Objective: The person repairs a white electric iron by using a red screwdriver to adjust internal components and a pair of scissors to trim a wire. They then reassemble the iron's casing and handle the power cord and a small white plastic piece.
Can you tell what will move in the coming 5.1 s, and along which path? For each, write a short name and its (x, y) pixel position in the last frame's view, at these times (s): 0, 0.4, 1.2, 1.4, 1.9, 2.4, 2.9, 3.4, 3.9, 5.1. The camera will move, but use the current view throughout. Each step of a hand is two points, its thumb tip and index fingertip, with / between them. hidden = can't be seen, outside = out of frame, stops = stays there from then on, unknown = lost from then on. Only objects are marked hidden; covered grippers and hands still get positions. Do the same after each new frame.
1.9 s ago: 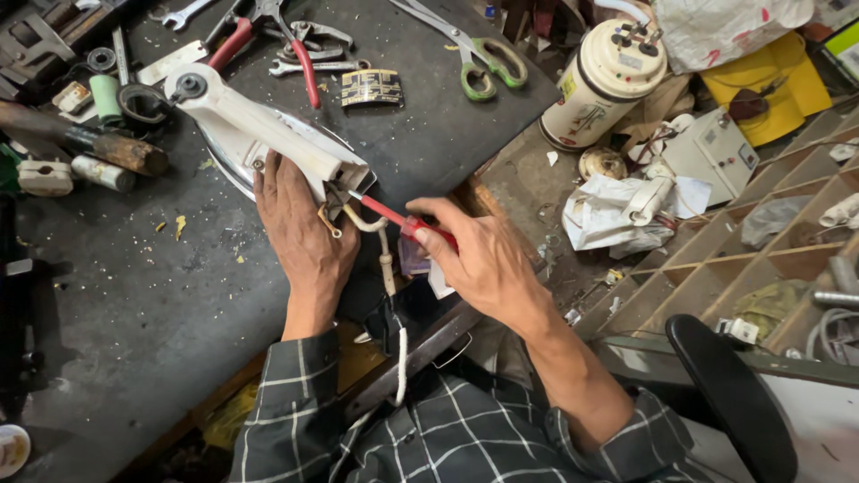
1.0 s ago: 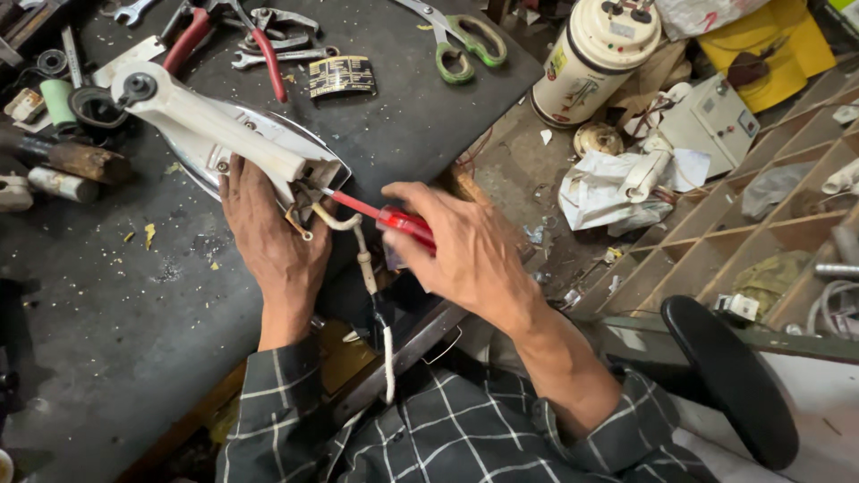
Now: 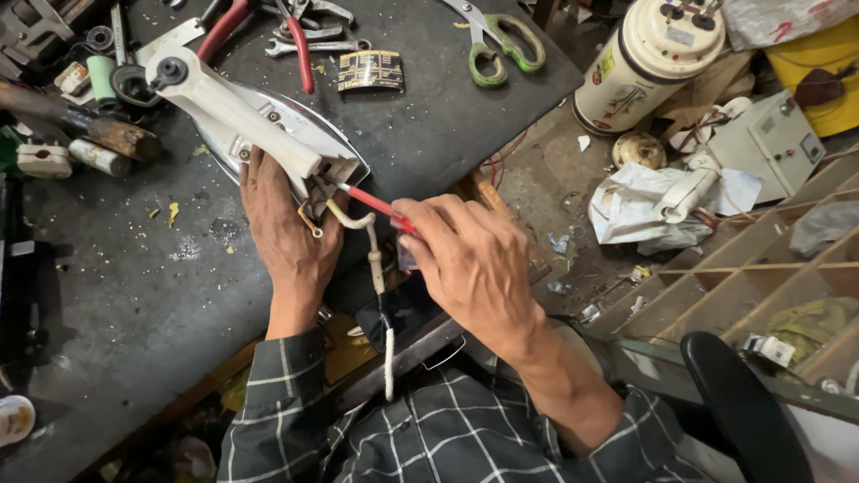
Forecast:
red screwdriver: (397, 217) (386, 235) (384, 243) (382, 241) (385, 240) (405, 205) (421, 218) (408, 196) (393, 150) (404, 151)
white electric iron: (258, 129) (249, 133) (246, 138) (246, 141) (246, 145) (243, 144) (238, 151) (242, 151) (243, 153) (253, 143)
left hand: (336, 192)/(280, 142) (328, 200)/(271, 150) (324, 201)/(269, 151) (324, 202)/(264, 154) (335, 205)/(266, 159) (338, 206)/(267, 161) (337, 205)/(261, 162) (350, 209)/(258, 165) (354, 213)/(266, 167) (358, 197)/(274, 148)
right hand: (407, 240)/(402, 202) (396, 254)/(391, 215) (391, 256)/(386, 213) (386, 259)/(383, 224) (400, 268)/(384, 232) (418, 212)/(401, 186) (436, 223)/(418, 195) (414, 214)/(395, 187) (410, 158)/(382, 138) (423, 153)/(397, 139)

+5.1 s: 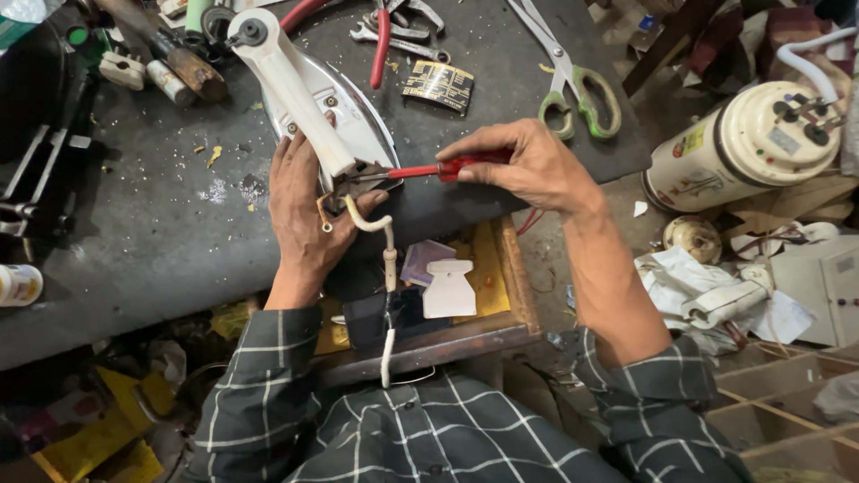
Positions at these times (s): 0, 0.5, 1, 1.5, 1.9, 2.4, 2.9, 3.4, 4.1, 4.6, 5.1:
red screwdriver: (447, 169) (447, 173) (442, 175) (450, 187) (494, 160) (437, 138) (416, 132) (412, 130) (400, 140) (359, 167) (359, 167)
white power cord: (391, 268) (391, 268) (391, 268) (391, 268) (395, 258) (389, 265) (335, 303) stops
left hand: (388, 196)/(328, 125) (379, 182)/(327, 124) (382, 179)/(327, 125) (369, 184)/(313, 125) (338, 207)/(310, 176) (353, 203)/(317, 168) (250, 187)/(162, 141) (91, 164)/(95, 145) (122, 163)/(120, 139) (319, 282)/(296, 205) (322, 240)/(273, 184)
right hand: (463, 177)/(444, 155) (462, 180)/(447, 158) (458, 181)/(447, 157) (469, 194)/(459, 170) (507, 172)/(509, 146) (452, 146)/(452, 120) (445, 124)/(461, 91) (452, 126)/(459, 99) (445, 140)/(438, 119) (322, 284)/(303, 264) (393, 242)/(396, 237)

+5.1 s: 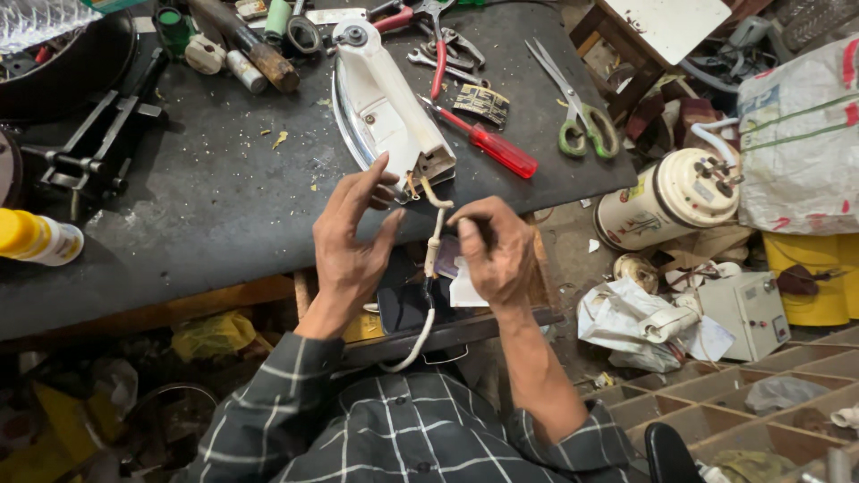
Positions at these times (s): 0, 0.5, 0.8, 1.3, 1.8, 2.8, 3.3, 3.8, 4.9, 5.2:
white electric iron: (388, 110) (388, 110) (388, 110) (388, 110) (388, 110) (390, 103) (399, 101) (402, 100) (406, 106) (409, 106)
left hand: (400, 215)/(384, 155) (418, 189)/(417, 136) (415, 187)/(415, 139) (433, 178)/(427, 120) (435, 182)/(420, 119) (432, 180)/(423, 129) (427, 171)/(390, 111) (444, 172)/(387, 97) (444, 162)/(384, 86) (439, 162)/(384, 85)
right hand: (465, 219)/(461, 218) (465, 177)/(468, 164) (457, 185)/(463, 172) (457, 191)/(463, 180) (452, 189)/(462, 182) (449, 177)/(450, 164) (445, 166)/(449, 152) (448, 159)/(448, 149) (447, 153)/(440, 141) (450, 150)/(440, 138)

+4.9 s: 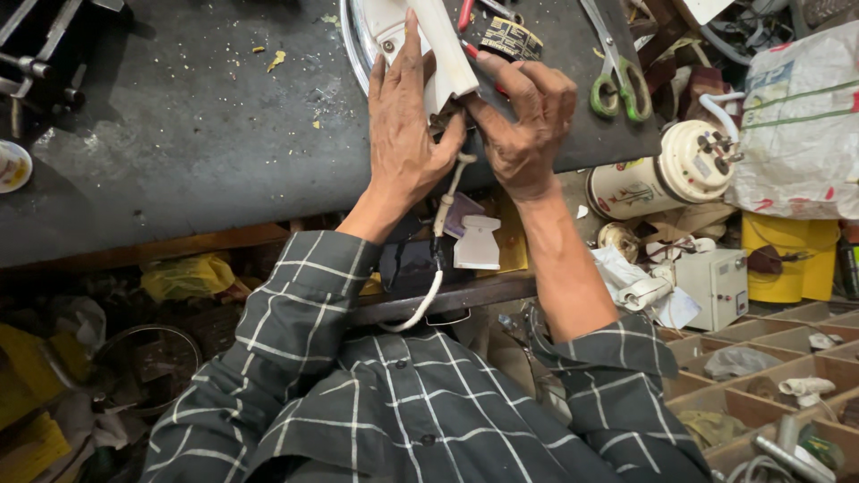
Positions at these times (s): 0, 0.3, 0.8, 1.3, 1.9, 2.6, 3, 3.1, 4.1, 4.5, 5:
red screwdriver: (483, 63) (483, 63) (483, 63) (483, 63) (525, 82) (546, 113) stops
white electric iron: (423, 40) (428, 41) (425, 41) (428, 38) (427, 50) (427, 58) (429, 67) (428, 67) (430, 63) (429, 50) (416, 33)
small white plastic piece: (476, 243) (476, 243) (476, 243) (476, 243) (476, 243) (476, 243) (476, 243) (476, 243) (474, 270) (476, 268) (482, 267)
left hand: (463, 112)/(405, 9) (457, 112)/(405, 8) (457, 104)/(402, 3) (459, 102)/outside (449, 116)/(399, 27) (448, 114)/(396, 37) (448, 116)/(398, 40) (448, 116)/(397, 39) (453, 116)/(401, 36) (462, 107)/(408, 15) (469, 108)/outside
right hand: (468, 103)/(461, 87) (473, 99)/(462, 83) (472, 104)/(464, 83) (471, 102)/(463, 85) (525, 113)/(535, 76) (482, 167)/(479, 151) (475, 236)/(464, 216) (465, 249)/(448, 229) (431, 234)/(434, 235) (431, 233)/(431, 232) (443, 230)/(433, 225)

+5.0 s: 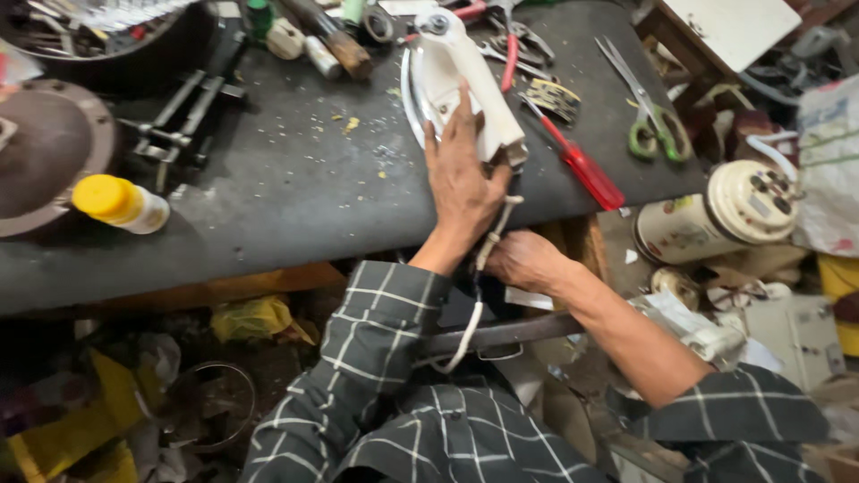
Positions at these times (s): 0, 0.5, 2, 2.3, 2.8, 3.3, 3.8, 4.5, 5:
small white plastic piece: (528, 298) (537, 295) (548, 278) stops
left hand: (510, 149)/(461, 66) (519, 154)/(466, 65) (507, 157)/(464, 81) (492, 158)/(454, 90) (486, 160)/(449, 92) (484, 161)/(449, 92) (491, 158)/(455, 89) (500, 155)/(457, 76) (499, 157)/(456, 77)
right hand: (487, 265)/(477, 260) (485, 260)/(462, 252) (538, 258)/(531, 247) (536, 186)/(541, 173) (521, 167)/(525, 146) (520, 165)/(523, 148) (522, 161)/(526, 146) (523, 164)/(528, 148) (519, 154)/(514, 143)

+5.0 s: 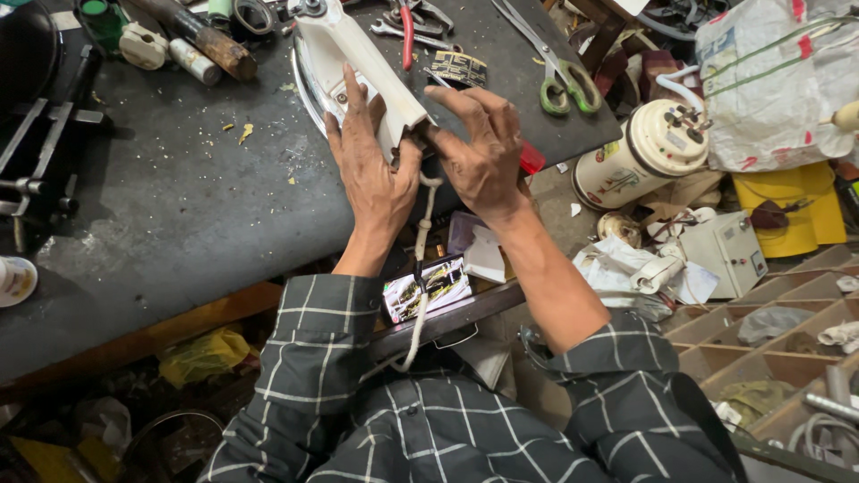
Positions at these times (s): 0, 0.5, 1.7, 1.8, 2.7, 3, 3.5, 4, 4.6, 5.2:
white electric iron: (357, 74) (356, 72) (362, 69) (362, 69) (367, 77) (370, 79) (374, 82) (375, 87) stops
left hand: (411, 141)/(344, 64) (411, 141)/(343, 67) (419, 144)/(349, 67) (418, 146)/(350, 66) (424, 143)/(354, 63) (428, 148)/(359, 63) (429, 152)/(358, 64) (426, 145)/(355, 66) stops
right hand: (430, 136)/(423, 125) (422, 132)/(423, 121) (419, 131)/(421, 117) (422, 128)/(425, 120) (434, 125)/(423, 114) (436, 129)/(425, 117) (438, 122)/(430, 116) (444, 121)/(418, 104) (432, 116)/(416, 97) (442, 124)/(435, 123)

